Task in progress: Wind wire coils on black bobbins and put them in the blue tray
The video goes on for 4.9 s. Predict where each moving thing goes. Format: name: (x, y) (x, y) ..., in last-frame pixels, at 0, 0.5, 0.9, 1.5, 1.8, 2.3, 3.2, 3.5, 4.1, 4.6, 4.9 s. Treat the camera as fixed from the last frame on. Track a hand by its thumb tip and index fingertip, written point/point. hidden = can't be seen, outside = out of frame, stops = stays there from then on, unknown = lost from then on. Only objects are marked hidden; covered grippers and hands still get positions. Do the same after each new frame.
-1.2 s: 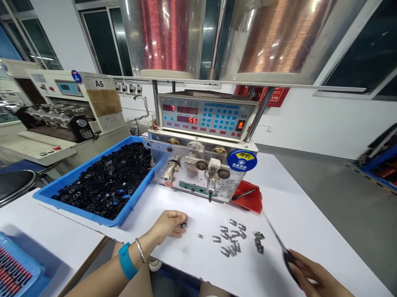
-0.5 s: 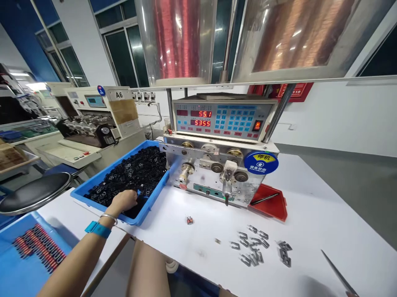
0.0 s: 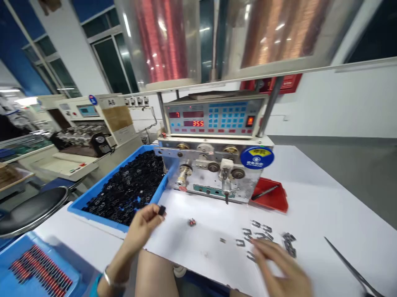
black plastic bobbin: (162, 210) (216, 253) (221, 253) (213, 230) (227, 210) (223, 204) (228, 208) (227, 198) stops
small metal retaining clip: (223, 240) (223, 240) (223, 240) (223, 240) (223, 240) (223, 240) hidden hidden (227, 204) stops
left hand: (165, 213)/(159, 217) (215, 254)/(211, 252) (221, 258)/(214, 253) (216, 232)/(213, 224) (228, 213)/(230, 204) (225, 207)/(228, 199) (226, 211)/(229, 202) (228, 202)/(222, 198) (227, 200)/(219, 189) (224, 198)/(220, 188) (220, 201)/(215, 186)
right hand: (256, 257)/(252, 250) (221, 255)/(217, 257) (229, 258)/(227, 253) (234, 233)/(228, 219) (230, 200)/(221, 186) (227, 192)/(211, 188) (228, 240)/(223, 243) (230, 238)/(224, 237) (228, 206)/(227, 214) (226, 203)/(223, 212) (254, 206)/(255, 210)

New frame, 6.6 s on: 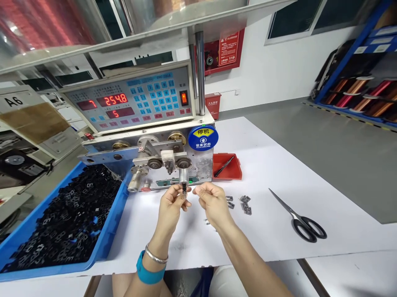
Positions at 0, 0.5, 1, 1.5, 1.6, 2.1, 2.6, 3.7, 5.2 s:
left hand: (188, 190)/(184, 188) (183, 188)/(180, 194) (182, 176)/(176, 181) (181, 182)/(175, 190) (178, 185)/(173, 192) (177, 179)/(172, 186) (179, 175)/(169, 184) (178, 186)/(176, 193) (140, 226)/(140, 231)
right hand: (195, 185)/(197, 195) (189, 188)/(188, 174) (190, 185)/(182, 174) (189, 186)/(180, 175) (189, 187)/(180, 175) (189, 186)/(181, 175) (189, 186)/(181, 175) (190, 186)/(182, 175) (190, 188)/(194, 196)

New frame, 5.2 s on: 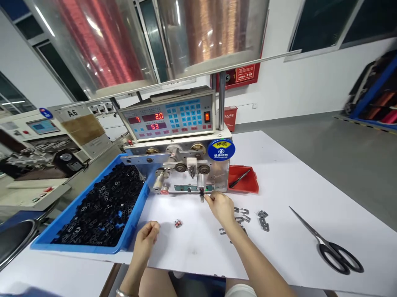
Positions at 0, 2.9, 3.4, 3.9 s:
bobbin with red wire coil: (178, 224) outside hidden hidden
left hand: (159, 224)/(158, 229) outside unknown

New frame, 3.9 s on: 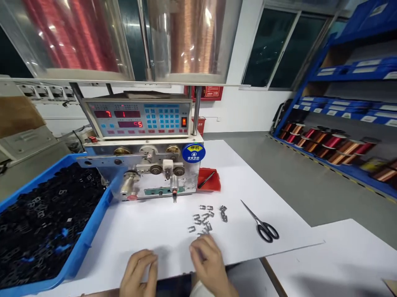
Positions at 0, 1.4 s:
left hand: (152, 262)/(154, 259) (184, 243)/(184, 234)
right hand: (194, 247)/(191, 251) (223, 233)/(214, 223)

